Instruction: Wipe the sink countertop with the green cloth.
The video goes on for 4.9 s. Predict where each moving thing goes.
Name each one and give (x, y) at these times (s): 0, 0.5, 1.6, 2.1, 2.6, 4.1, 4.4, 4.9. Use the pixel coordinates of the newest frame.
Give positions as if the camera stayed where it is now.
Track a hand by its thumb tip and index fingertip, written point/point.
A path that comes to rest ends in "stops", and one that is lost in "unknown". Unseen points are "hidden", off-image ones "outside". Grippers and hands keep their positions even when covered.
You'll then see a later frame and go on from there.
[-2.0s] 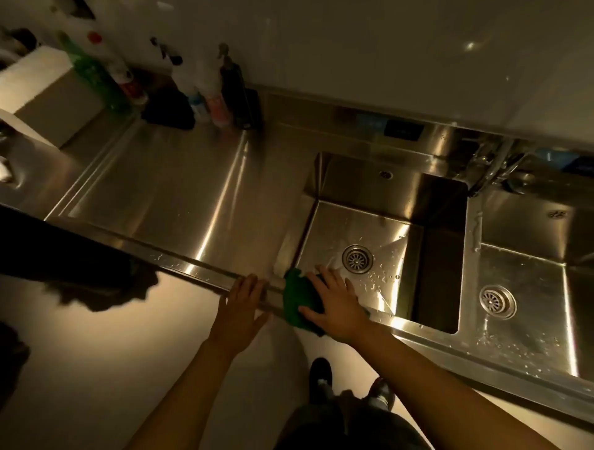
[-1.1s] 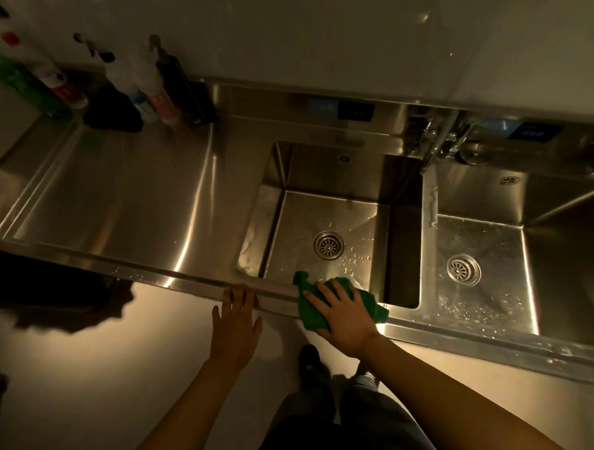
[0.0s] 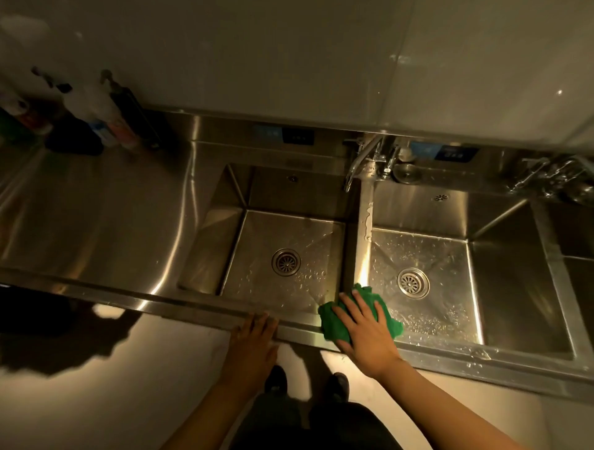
green cloth: (358, 315) (354, 271) (358, 228) (363, 195) (356, 220) (216, 226) (217, 217) (208, 264)
left hand: (276, 345)/(274, 323) (287, 284)/(293, 266) (362, 311)/(349, 273) (361, 307)/(348, 274) (351, 303)/(343, 274) (206, 220)/(211, 201) (204, 209)/(209, 195) (205, 213)/(208, 195)
right hand: (334, 339)/(334, 307) (331, 287)/(342, 258) (347, 241)/(357, 215) (351, 207)/(360, 188) (344, 235)/(357, 208) (218, 213)/(228, 212) (218, 206)/(221, 203) (214, 243)/(210, 247)

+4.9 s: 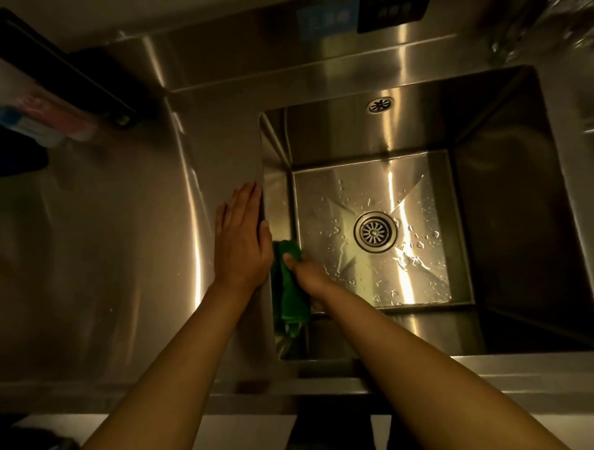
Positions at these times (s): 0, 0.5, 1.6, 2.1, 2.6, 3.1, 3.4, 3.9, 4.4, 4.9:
green cloth: (291, 288) (325, 300) (423, 318) (502, 278) (503, 225) (486, 186) (509, 291) (387, 173) (417, 138) (384, 175)
left hand: (264, 221)/(256, 187) (289, 311)/(285, 272) (392, 317)/(386, 324) (474, 312)/(459, 320) (495, 329)/(480, 328) (489, 326)/(478, 334) (482, 326)/(474, 331) (346, 238)/(347, 227) (312, 262)/(304, 263) (311, 243)/(307, 239)
right hand: (287, 255)/(281, 259) (301, 289)/(295, 286) (424, 326)/(424, 315) (493, 303)/(478, 293) (504, 251)/(482, 237) (483, 222)/(463, 202) (511, 315)/(506, 298) (404, 193)/(374, 192) (437, 156)/(425, 158) (389, 188)/(366, 180)

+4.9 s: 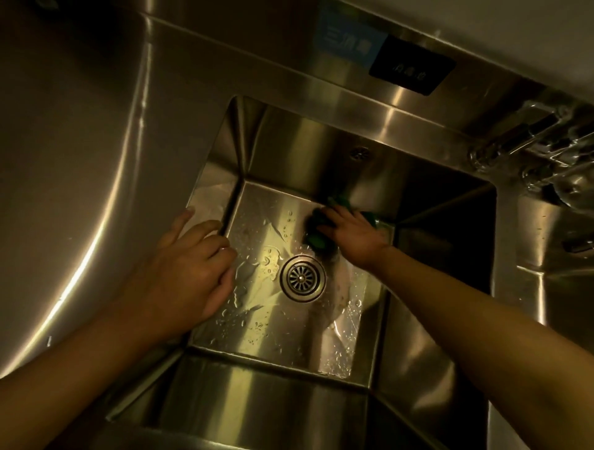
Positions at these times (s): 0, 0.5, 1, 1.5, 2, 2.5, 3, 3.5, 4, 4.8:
green cloth: (336, 225) (272, 215) (248, 240) (245, 322) (282, 208) (245, 249) (268, 309) (314, 335) (348, 283) (302, 232)
left hand: (229, 267)/(227, 259) (233, 270)/(229, 267) (233, 273)/(224, 277) (234, 275)/(219, 284) (232, 273)/(215, 282) (232, 275)/(221, 277) (259, 333)/(257, 330) (315, 398)/(296, 382) (323, 412)/(288, 423) (329, 413)/(293, 423)
right hand: (335, 240)/(317, 222) (248, 229)/(258, 200) (235, 260)/(242, 231) (251, 345)/(233, 320) (276, 224)/(280, 199) (232, 267)/(234, 241) (257, 339)/(243, 317) (317, 360)/(302, 326) (343, 298)/(353, 272) (288, 244)/(298, 223)

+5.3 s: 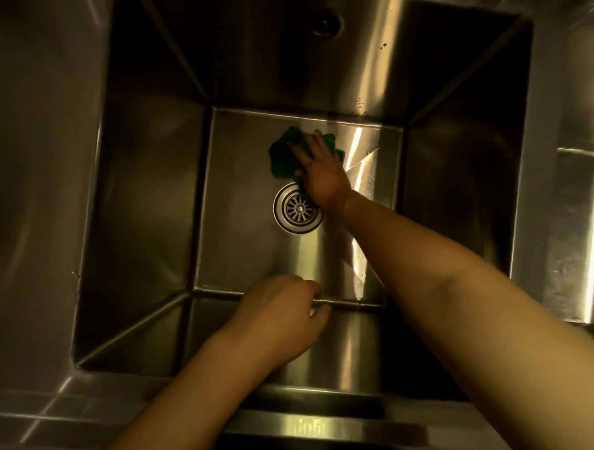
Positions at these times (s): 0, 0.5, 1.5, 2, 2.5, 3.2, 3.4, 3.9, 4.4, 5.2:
green cloth: (301, 155) (356, 159) (301, 273) (226, 264) (329, 245) (311, 143) (266, 139) (232, 242) (310, 258) (362, 138)
left hand: (332, 302)/(323, 297) (380, 357)/(352, 351) (277, 339)/(261, 351) (259, 334)/(250, 340) (261, 339)/(242, 346) (259, 338)/(240, 342) (262, 337)/(239, 349) (258, 332)/(234, 360) (260, 330)/(245, 347) (257, 330)/(238, 352)
right hand: (298, 174)/(292, 145) (354, 179)/(356, 147) (312, 297)/(277, 278) (230, 284)/(204, 270) (334, 264)/(315, 236) (300, 157)/(309, 128) (262, 161)/(258, 125) (238, 261)/(214, 241) (319, 283)/(296, 249) (362, 162)/(376, 132)

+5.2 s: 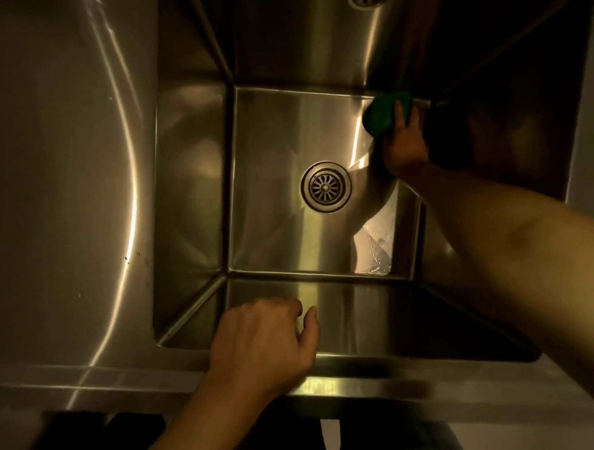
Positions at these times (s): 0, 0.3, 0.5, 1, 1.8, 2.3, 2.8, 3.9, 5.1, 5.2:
green cloth: (388, 113) (327, 127) (265, 152) (255, 254) (326, 259) (365, 234) (426, 306) (497, 390) outside outside
left hand: (321, 307)/(298, 327) (320, 309)/(295, 325) (321, 309)/(299, 321) (318, 312)/(296, 332) (314, 305)/(300, 321) (308, 309)/(294, 324) (309, 310)/(295, 317) (371, 331)/(349, 346) outside/(583, 349) outside
right hand: (388, 138)/(403, 106) (321, 151)/(322, 115) (267, 177)/(252, 143) (259, 269)/(238, 256) (333, 275)/(314, 261) (372, 255)/(342, 226) (442, 354)/(420, 295) (457, 440)/(440, 361) outside outside

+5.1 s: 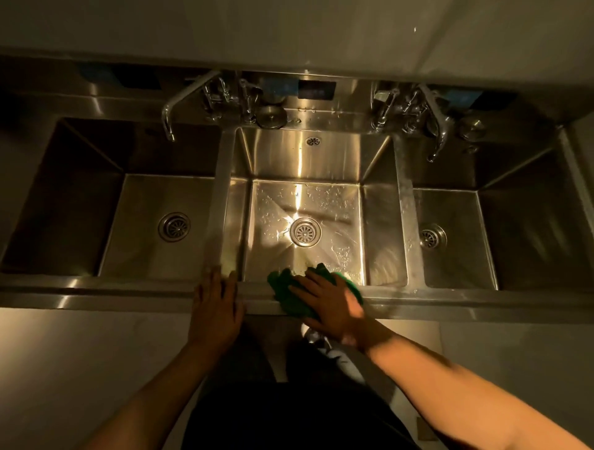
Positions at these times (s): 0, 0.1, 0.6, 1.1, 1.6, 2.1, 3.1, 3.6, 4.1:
green cloth: (312, 290) (332, 291) (386, 302) (335, 294) (398, 284) (396, 241) (397, 182) (392, 150) (398, 197)
left hand: (241, 302)/(232, 277) (257, 307)/(248, 280) (299, 299)/(294, 278) (297, 283)/(294, 287) (361, 281)/(351, 285) (378, 275)/(356, 291) (375, 272)/(355, 281) stops
right hand: (303, 319)/(294, 288) (318, 316)/(312, 288) (357, 300)/(368, 282) (309, 305)/(313, 283) (384, 292)/(379, 273) (399, 266)/(396, 243) (390, 195)/(398, 170) (384, 158)/(395, 133) (391, 213)/(397, 187)

